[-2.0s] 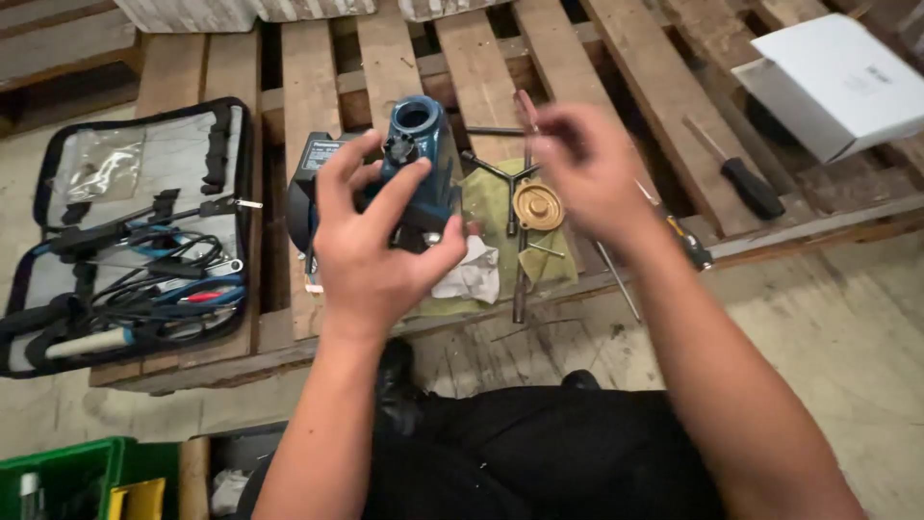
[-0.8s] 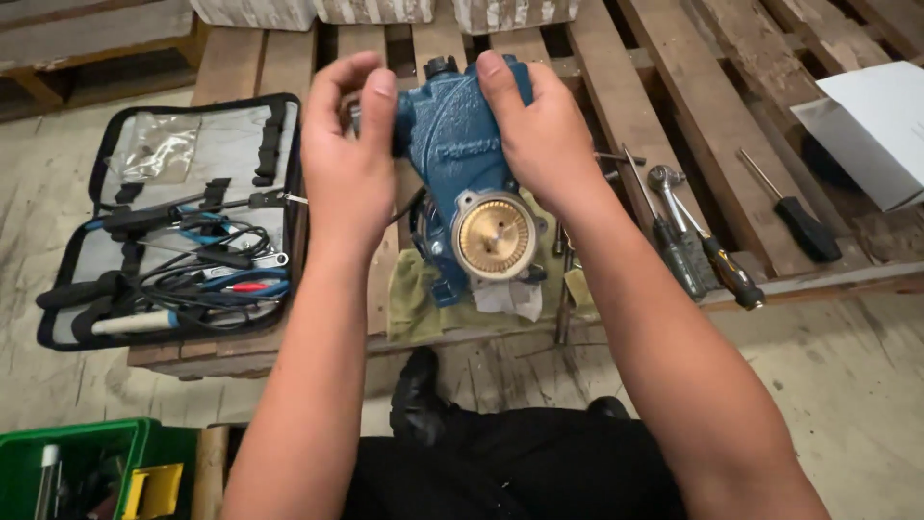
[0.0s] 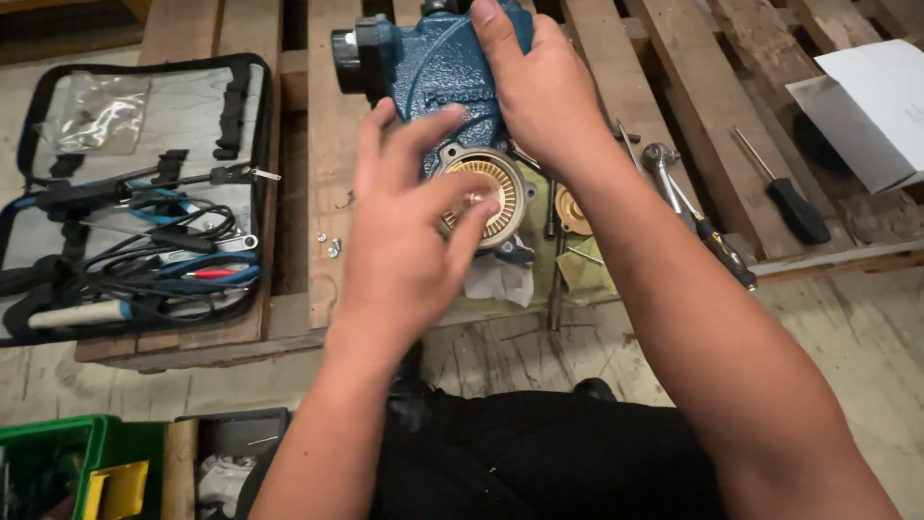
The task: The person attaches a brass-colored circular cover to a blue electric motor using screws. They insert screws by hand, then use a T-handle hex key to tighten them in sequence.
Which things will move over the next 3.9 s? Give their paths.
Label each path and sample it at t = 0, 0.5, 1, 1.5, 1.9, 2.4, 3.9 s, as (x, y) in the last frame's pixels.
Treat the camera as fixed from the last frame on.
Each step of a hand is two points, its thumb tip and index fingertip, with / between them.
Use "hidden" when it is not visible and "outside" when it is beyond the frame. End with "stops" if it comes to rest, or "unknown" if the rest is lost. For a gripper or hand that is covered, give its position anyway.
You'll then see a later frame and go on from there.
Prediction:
blue pump motor: (455, 123) (452, 122) (432, 125) (449, 124) (438, 116) (446, 119) (435, 127)
round brass cover: (572, 212) (572, 212) (572, 212) (581, 207) (582, 191) (470, 205) (469, 204)
left hand: (493, 197)/(487, 195) (474, 195)/(481, 198) (518, 231)/(449, 122) (519, 230)/(436, 133) (515, 232)/(402, 121) (499, 239)/(403, 134) (500, 250)/(401, 142)
right hand: (485, 3)/(497, 46) (481, 6)/(495, 51) (511, 60)/(499, 51) (579, 243)/(569, 183) (565, 246)/(583, 135) (475, 259)/(470, 144) (489, 264)/(464, 152)

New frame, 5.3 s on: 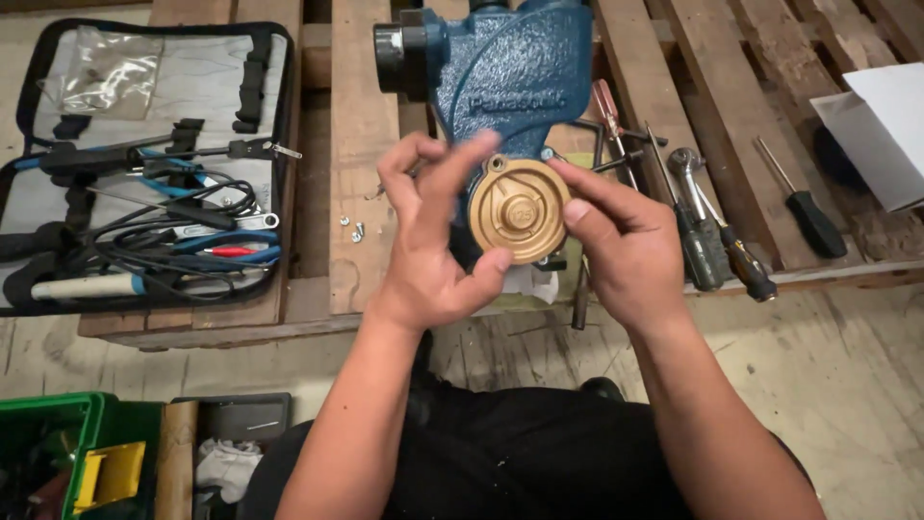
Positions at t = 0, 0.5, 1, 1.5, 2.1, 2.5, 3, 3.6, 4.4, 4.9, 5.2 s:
blue pump motor: (508, 123) (513, 135) (489, 134) (501, 115) (501, 123) (488, 118) (499, 133) (516, 125) (522, 116) (529, 120) (529, 120)
round brass cover: (518, 211) (521, 231) (502, 229) (508, 209) (505, 213) (499, 209) (511, 215) (517, 212) (560, 245) (568, 238) (573, 233)
small silver screw: (344, 220) (344, 220) (344, 220) (344, 220) (344, 220) (344, 220) (344, 220) hidden hidden (582, 205) (581, 200)
left hand: (507, 254)/(488, 144) (497, 202)/(481, 125) (480, 202)/(478, 143) (472, 181)/(500, 153) (477, 172)/(496, 149) (474, 164)/(494, 139) (330, 207)/(339, 187) (342, 222)/(346, 224) (577, 207)/(601, 195) (583, 202)/(593, 166) (583, 195)/(590, 163)
right hand: (565, 202)/(557, 166) (563, 205)/(553, 188) (547, 195)/(535, 181) (566, 214)/(553, 177) (556, 230)/(571, 205) (562, 225)/(577, 202) (562, 204)/(580, 202) (565, 201)/(580, 197) (593, 215)/(582, 219) (592, 210)/(575, 198) (588, 204)/(580, 192)

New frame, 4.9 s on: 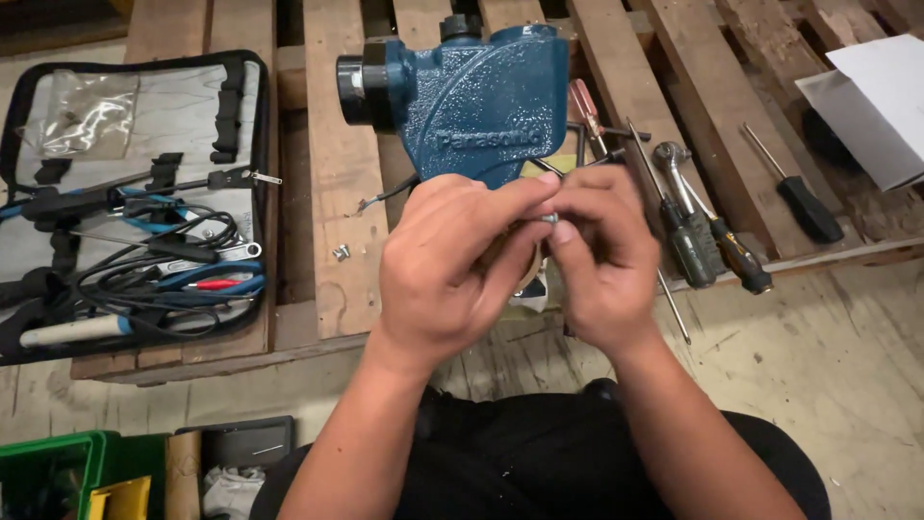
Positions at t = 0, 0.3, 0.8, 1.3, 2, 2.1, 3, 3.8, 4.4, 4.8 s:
blue pump motor: (479, 142) (479, 142) (476, 124) (462, 117) (456, 122) (456, 124) (453, 123) (447, 124) stops
round brass cover: (533, 257) (536, 253) (505, 231) (497, 225) (495, 231) (494, 233) (494, 231) (489, 227) stops
small silver screw: (550, 218) (549, 213) (560, 230) (528, 217) hidden hidden hidden hidden hidden hidden
left hand: (543, 220)/(549, 184) (543, 213)/(546, 181) (561, 241)/(536, 195) (532, 224)/(525, 191) (521, 224)/(519, 192) (517, 227)/(518, 194) (532, 234)/(515, 209) (517, 230)/(509, 206) (512, 224)/(506, 190) (510, 226)/(508, 193)
right hand: (560, 224)/(544, 212) (556, 217)/(549, 204) (567, 230)/(568, 214) (544, 235)/(539, 222) (588, 228)/(541, 218) (579, 234)/(536, 222) (553, 238)/(584, 228) (539, 232)/(552, 202) (552, 233)/(528, 221) (560, 221)/(546, 223)

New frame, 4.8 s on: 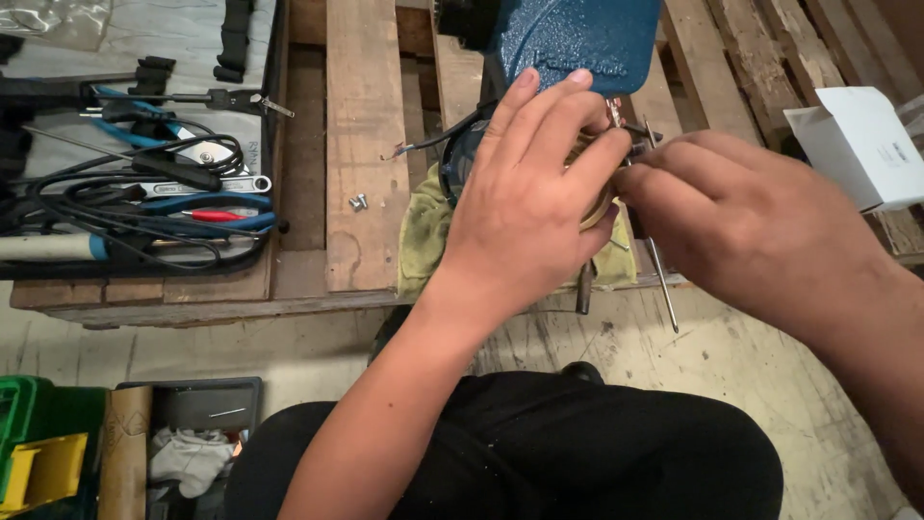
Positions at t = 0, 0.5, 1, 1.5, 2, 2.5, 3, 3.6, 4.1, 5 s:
left hand: (595, 187)/(615, 149) (598, 184)/(614, 147) (611, 179)/(616, 157) (604, 186)/(618, 153) (601, 180)/(615, 152) (612, 186)/(619, 145) (613, 185)/(620, 145) (616, 200)/(630, 149) (617, 211)/(629, 171) (614, 214)/(627, 153)
right hand: (653, 186)/(638, 186) (663, 187)/(641, 178) (654, 197)/(646, 195) (631, 179)/(641, 199) (641, 193)/(655, 193) (691, 202)/(691, 194) (555, 266)/(561, 237) (577, 252)/(559, 229) (576, 256)/(582, 262) (648, 198)/(646, 184)

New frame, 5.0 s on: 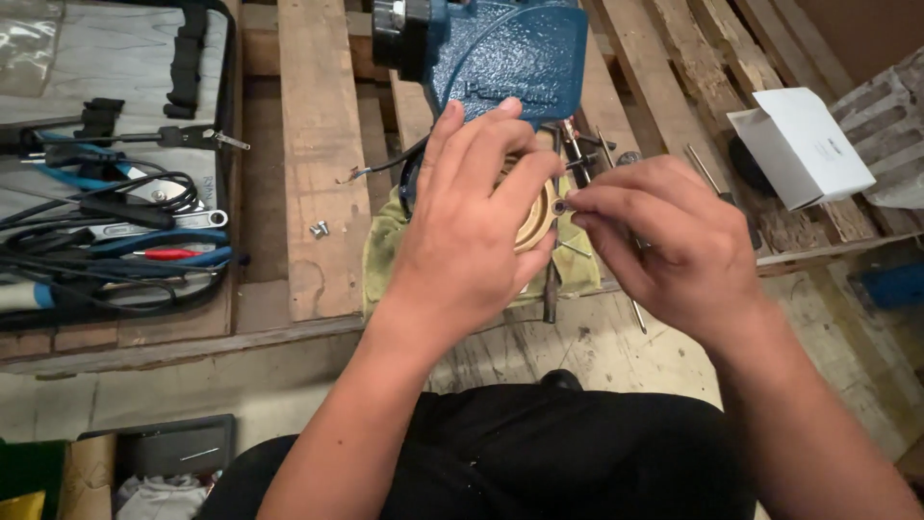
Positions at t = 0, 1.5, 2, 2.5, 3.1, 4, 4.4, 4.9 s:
blue pump motor: (494, 94) (498, 100) (497, 96) (499, 101) (505, 99) (501, 105) (507, 126) (529, 138)
round brass cover: (527, 207) (533, 210) (533, 210) (530, 215) (534, 207) (514, 179) (513, 206) (517, 247)
left hand: (555, 227)/(557, 171) (543, 218)/(551, 185) (539, 211)/(550, 172) (547, 222)/(553, 182) (556, 217)/(564, 146) (313, 236)/(307, 224) (302, 170)/(299, 164) (493, 189)/(501, 159)
right hand: (582, 211)/(577, 199) (559, 215)/(610, 226) (583, 219)/(584, 206) (604, 212)/(598, 224) (592, 159)/(606, 160) (552, 150)/(548, 140) (557, 177)/(551, 160) (554, 215)/(539, 193)

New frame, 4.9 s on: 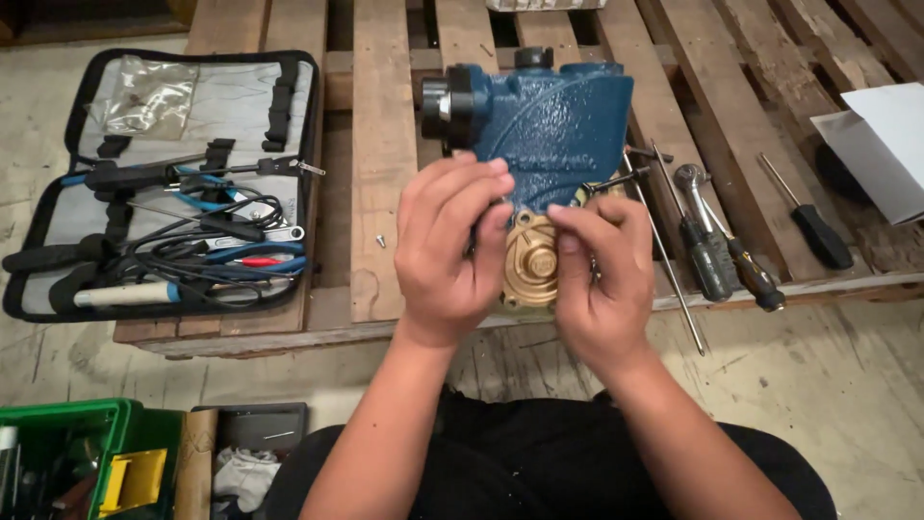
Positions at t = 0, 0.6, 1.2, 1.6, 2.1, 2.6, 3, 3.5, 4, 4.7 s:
blue pump motor: (546, 162) (536, 141) (534, 139) (537, 137) (543, 135) (549, 132) (549, 133) (536, 142) (541, 141) (544, 136)
round brass cover: (536, 261) (539, 240) (539, 238) (539, 238) (544, 230) (545, 226) (546, 227) (540, 224) (543, 222) (545, 218)
small silver screw: hidden (521, 188) (528, 185) (532, 183) (538, 180) (542, 175) (546, 177) (532, 172) stops
small silver screw: (380, 241) hidden hidden hidden hidden hidden hidden hidden (423, 230) (557, 267)
left hand: (501, 210)/(510, 183) (509, 192)/(524, 175) (524, 194)/(524, 174) (544, 190)/(543, 171) (528, 192)/(556, 133) (541, 182)/(556, 130) (542, 181)/(551, 154) (384, 238)/(377, 219) (409, 236)/(412, 223) (526, 272)/(542, 256)
right hand: (571, 233)/(556, 212) (513, 294)/(549, 186) (512, 290)/(547, 184) (509, 287)/(548, 183) (514, 286)/(553, 179) (513, 282)/(558, 171) (512, 289)/(556, 174) (508, 284)/(551, 175) (511, 283)/(554, 171) (514, 264)/(559, 167)

